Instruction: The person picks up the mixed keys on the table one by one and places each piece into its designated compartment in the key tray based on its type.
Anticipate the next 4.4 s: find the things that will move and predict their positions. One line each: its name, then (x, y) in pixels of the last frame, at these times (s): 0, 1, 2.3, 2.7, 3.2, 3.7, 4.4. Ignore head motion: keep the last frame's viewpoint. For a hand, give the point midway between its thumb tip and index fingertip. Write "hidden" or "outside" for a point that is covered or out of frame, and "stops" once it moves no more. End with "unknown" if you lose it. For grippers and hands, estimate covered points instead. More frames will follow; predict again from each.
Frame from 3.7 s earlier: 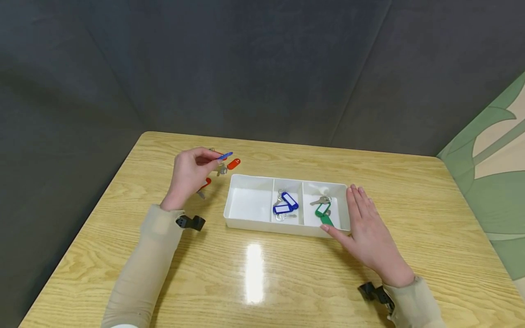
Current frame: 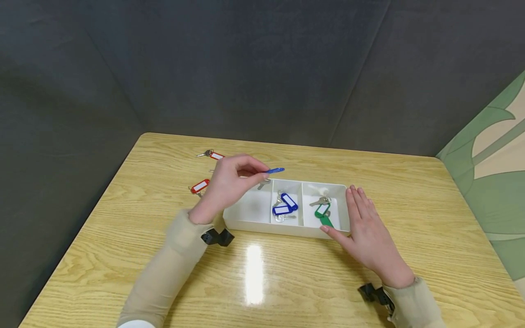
key with lighter blue tag: hidden (286, 189) (296, 211) stops

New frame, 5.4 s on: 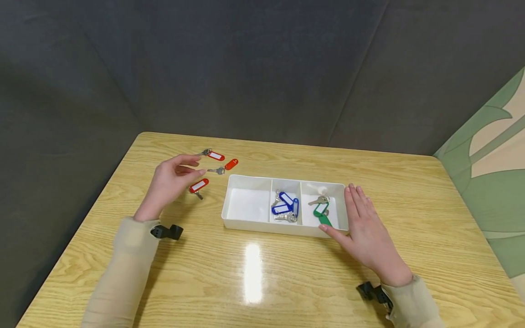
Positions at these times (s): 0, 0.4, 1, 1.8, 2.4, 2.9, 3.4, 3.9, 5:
key with red tag: (199, 187) (199, 187) (199, 186) (201, 188) (204, 191) (207, 194) (208, 191) (208, 188) (212, 185)
left hand: (208, 165) (205, 172) (203, 182) (203, 191) (204, 193) (204, 191) (206, 190) (207, 186) (210, 182)

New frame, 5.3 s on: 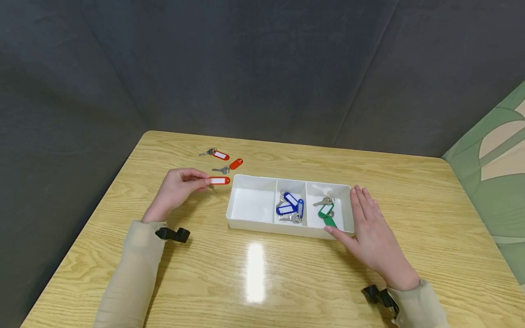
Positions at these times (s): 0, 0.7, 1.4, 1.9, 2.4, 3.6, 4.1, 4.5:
key with red tag: (217, 182) (221, 175) (224, 172) (231, 172) (236, 175) (249, 175) (254, 185) (255, 187)
left hand: (215, 180) (218, 174) (220, 171) (226, 171) (232, 174) (246, 173) (253, 181) (254, 185)

